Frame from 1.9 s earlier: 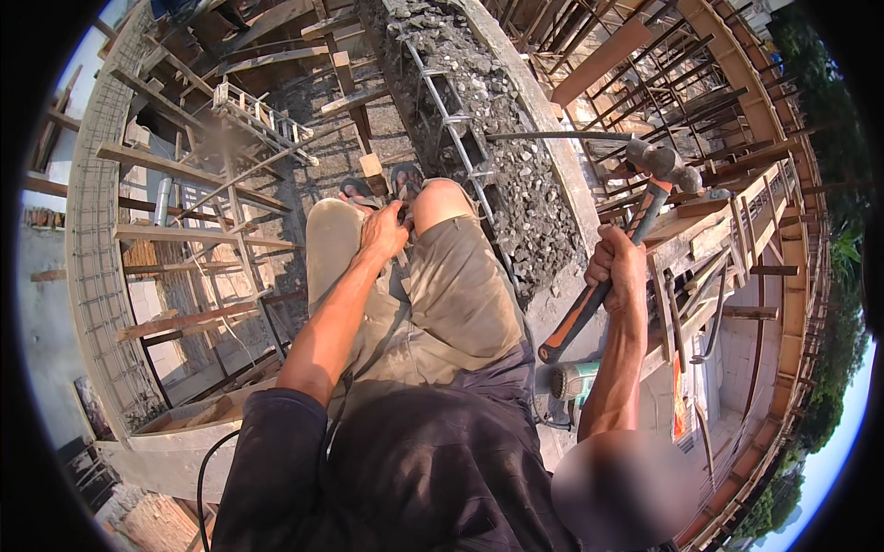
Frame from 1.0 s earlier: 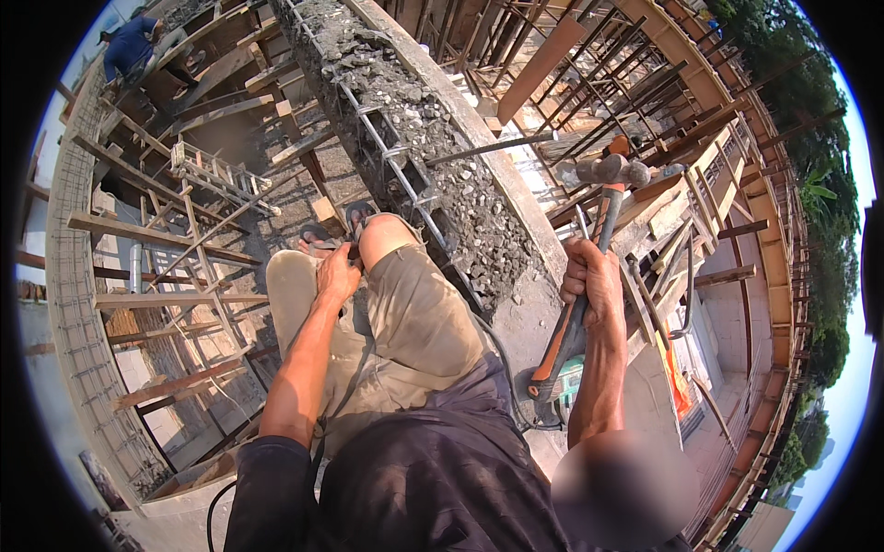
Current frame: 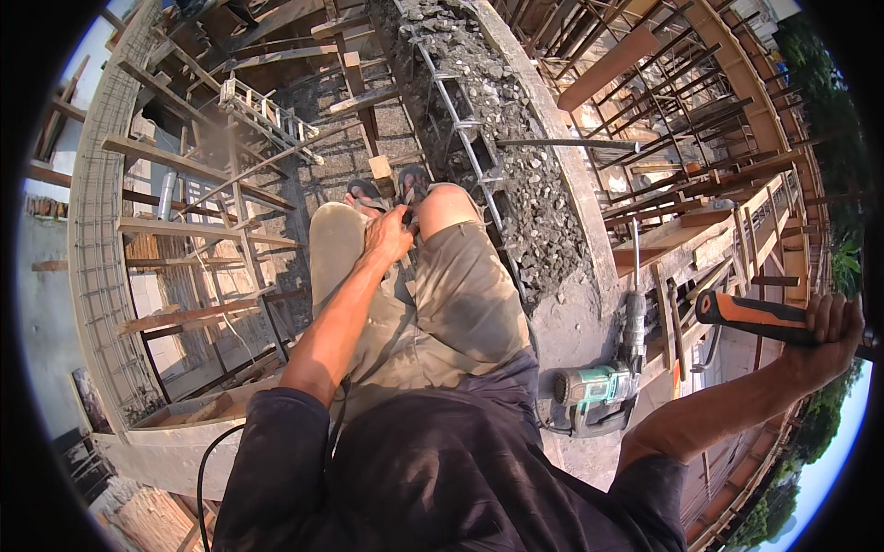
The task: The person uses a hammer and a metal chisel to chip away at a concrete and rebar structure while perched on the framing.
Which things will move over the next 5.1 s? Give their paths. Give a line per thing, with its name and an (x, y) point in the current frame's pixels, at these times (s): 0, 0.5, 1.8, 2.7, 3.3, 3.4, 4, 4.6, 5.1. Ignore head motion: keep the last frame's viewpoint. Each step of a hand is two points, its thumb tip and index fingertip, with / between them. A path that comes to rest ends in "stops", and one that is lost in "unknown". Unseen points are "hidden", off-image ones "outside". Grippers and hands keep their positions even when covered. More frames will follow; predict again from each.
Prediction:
hammer with orange and black handle: (801, 324) (652, 283) (615, 262) (611, 286) (611, 259) (604, 276) (658, 252) (812, 302) (663, 285)
right hand: (850, 301)/(834, 331) (660, 238)/(668, 270) (637, 221)/(645, 247) (607, 248)/(619, 270) (630, 225)/(635, 248) (590, 239)/(606, 261) (695, 233)/(692, 257) (840, 292)/(828, 312) (672, 238)/(678, 269)

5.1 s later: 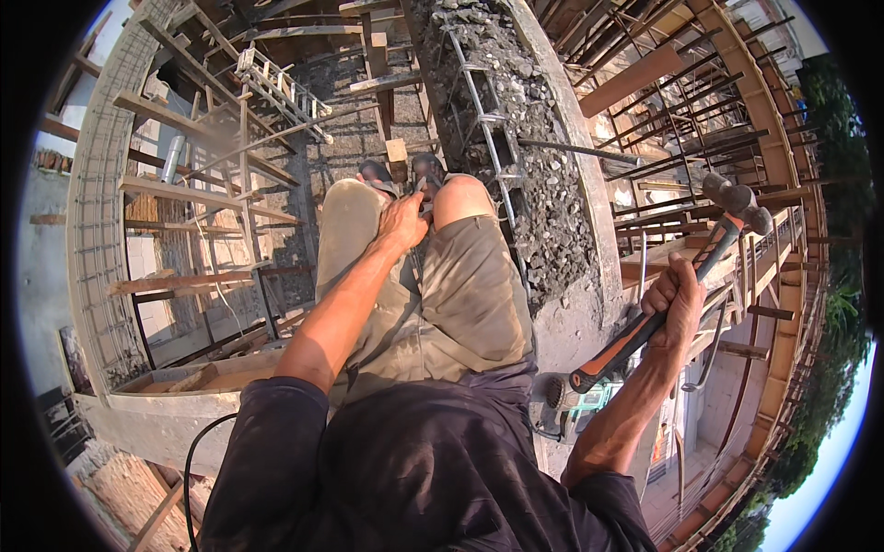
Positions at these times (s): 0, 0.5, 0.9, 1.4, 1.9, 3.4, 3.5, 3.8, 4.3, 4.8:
hammer with orange and black handle: (671, 299) (607, 295) (575, 332) (561, 325) (559, 330) (568, 321) (567, 322) (573, 327) (652, 232) (652, 238)
left hand: (426, 216)/(420, 198) (429, 213)/(423, 195) (513, 165)/(508, 131) (636, 175)/(617, 181) (637, 165)/(623, 169) (642, 177)/(629, 182) (640, 174)/(627, 179) (578, 183)/(576, 142) (431, 187)/(418, 165) (440, 180)/(425, 163)
right hand: (685, 255)/(688, 285) (606, 252)/(617, 267) (566, 306)/(574, 315) (547, 316)/(548, 324) (547, 316)/(547, 325) (554, 314)/(550, 323) (553, 312)/(550, 322) (569, 304)/(567, 319) (639, 201)/(644, 224) (637, 207)/(643, 231)

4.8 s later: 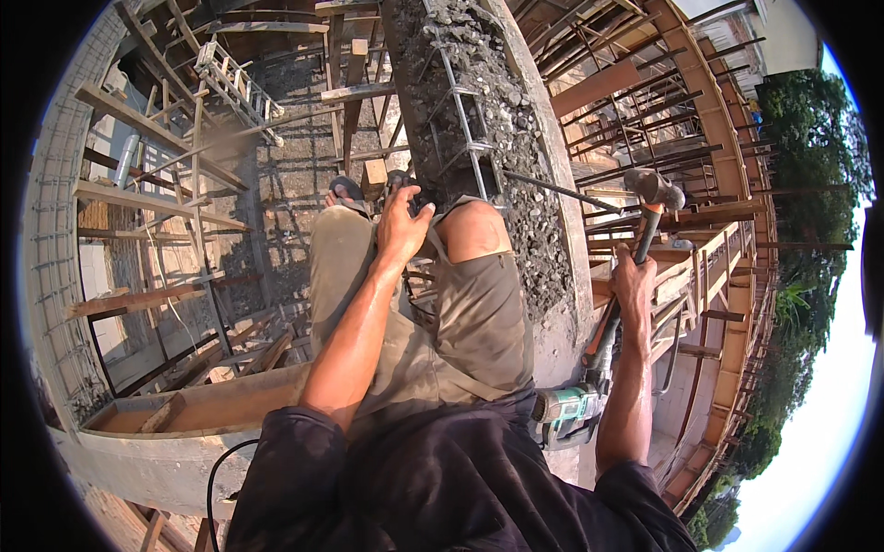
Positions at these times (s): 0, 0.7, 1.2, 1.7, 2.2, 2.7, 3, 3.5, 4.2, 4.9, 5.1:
hammer with orange and black handle: (633, 273) (619, 291) (567, 362) (545, 365) (537, 369) (538, 368) (536, 366) (541, 365) (542, 368) (585, 374) (643, 383)
long steel chisel: (562, 190) (562, 190) (562, 190) (562, 194) (569, 193) (579, 203) (593, 205) (622, 213) (601, 248) (572, 201) (581, 203)
left hand: (428, 208)/(412, 189) (431, 208)/(417, 193) (594, 232)/(606, 183) (621, 213)/(596, 220) (629, 214)/(605, 217) (646, 225)/(626, 229) (665, 219)/(643, 227) (704, 245)/(684, 245) (672, 283)/(637, 285) (642, 221)/(609, 227) (651, 220)/(618, 228)
right hand: (620, 246)/(624, 267) (612, 262)/(617, 276) (558, 340)/(563, 351) (536, 353)/(535, 367) (532, 354)/(529, 365) (532, 354)/(528, 365) (530, 353)/(527, 364) (534, 354)/(529, 365) (539, 349)/(536, 363) (582, 353)/(579, 371) (648, 364)/(634, 376)

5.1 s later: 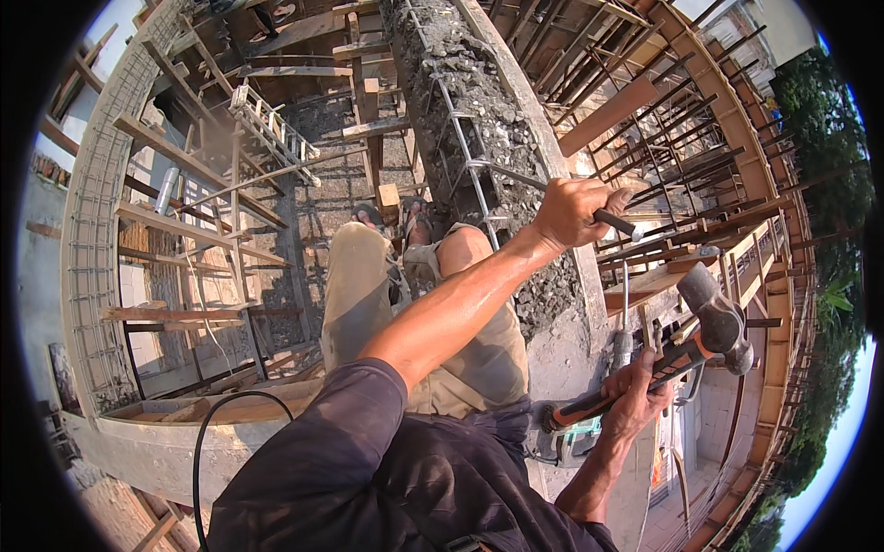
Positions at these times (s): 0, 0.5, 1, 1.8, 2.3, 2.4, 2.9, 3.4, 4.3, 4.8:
hammer with orange and black handle: (645, 377) (684, 379) (695, 381) (644, 338) (673, 365) (622, 336) (664, 390) (610, 365) (647, 380) (651, 359)
long steel chisel: (561, 195) (568, 194) (568, 189) (554, 183) (554, 186) (552, 187) (546, 225) (544, 222) (546, 208) (541, 198)
left hand: (627, 195)/(596, 212) (634, 194)/(606, 214) (635, 191)/(604, 210) (623, 186)/(594, 203) (620, 189)/(589, 209) (615, 193)/(586, 211) (600, 255)/(572, 261) (600, 252)/(576, 262) (611, 225)/(585, 239) (606, 208)/(578, 224)
right hand: (648, 354)/(635, 371) (699, 336)/(685, 367) (714, 340)/(699, 373) (655, 324)/(647, 346) (683, 327)/(670, 356) (619, 310)/(620, 334) (670, 356)/(667, 380) (605, 334)/(604, 353) (648, 343)/(645, 369) (644, 321)/(633, 349)

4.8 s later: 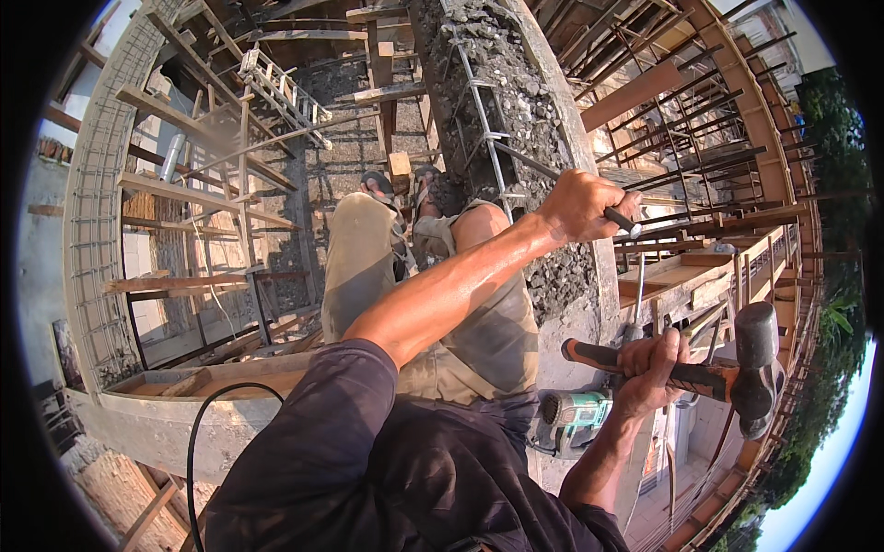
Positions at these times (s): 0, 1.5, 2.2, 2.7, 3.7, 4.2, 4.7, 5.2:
hammer with orange and black handle: (666, 370) (641, 315) (688, 384) (683, 414) (684, 396) (682, 396) (661, 363) (646, 354)
long steel chisel: (568, 182) (562, 159) (560, 183) (561, 188) (564, 192) (562, 196) (546, 191) (538, 120)
left hand: (636, 202)/(605, 215) (627, 146)/(606, 171) (626, 200)/(600, 213) (620, 215)/(588, 223) (620, 211)/(594, 222) (613, 212)/(584, 219) (590, 197)/(562, 209) (597, 78)/(577, 127)
right hand: (664, 329)/(648, 357) (633, 279)/(633, 311) (695, 341)/(677, 373) (689, 366)/(664, 397) (688, 354)/(668, 381) (681, 356)/(665, 381) (643, 334)/(639, 363) (655, 342)/(630, 355)

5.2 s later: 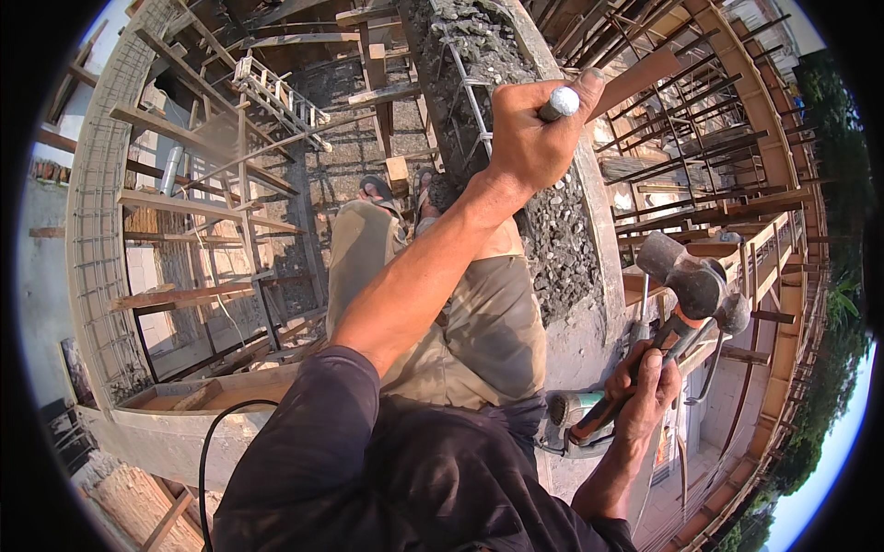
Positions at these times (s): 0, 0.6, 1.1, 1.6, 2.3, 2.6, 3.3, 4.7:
hammer with orange and black handle: (651, 362) (570, 275) (592, 110) (562, 104) (694, 49) (547, 174) (669, 125) outside
long steel chisel: (532, 127) (400, 87) (458, 86) (472, 96) (483, 99) (481, 100) (471, 104) (469, 111)
left hand: (593, 79)/(574, 132) (408, 41)/(413, 81) (490, 61)/(484, 90) (512, 82)/(491, 103) (526, 82)/(503, 102) (520, 83)/(508, 99) (511, 83)/(497, 108) (490, 108)/(487, 99)
right hand: (659, 351)/(634, 362) (558, 268)/(555, 288) (573, 78)/(569, 128) (512, 73)/(530, 117) outside/(695, 7) (513, 135)/(536, 165) (613, 29)/(640, 92) outside

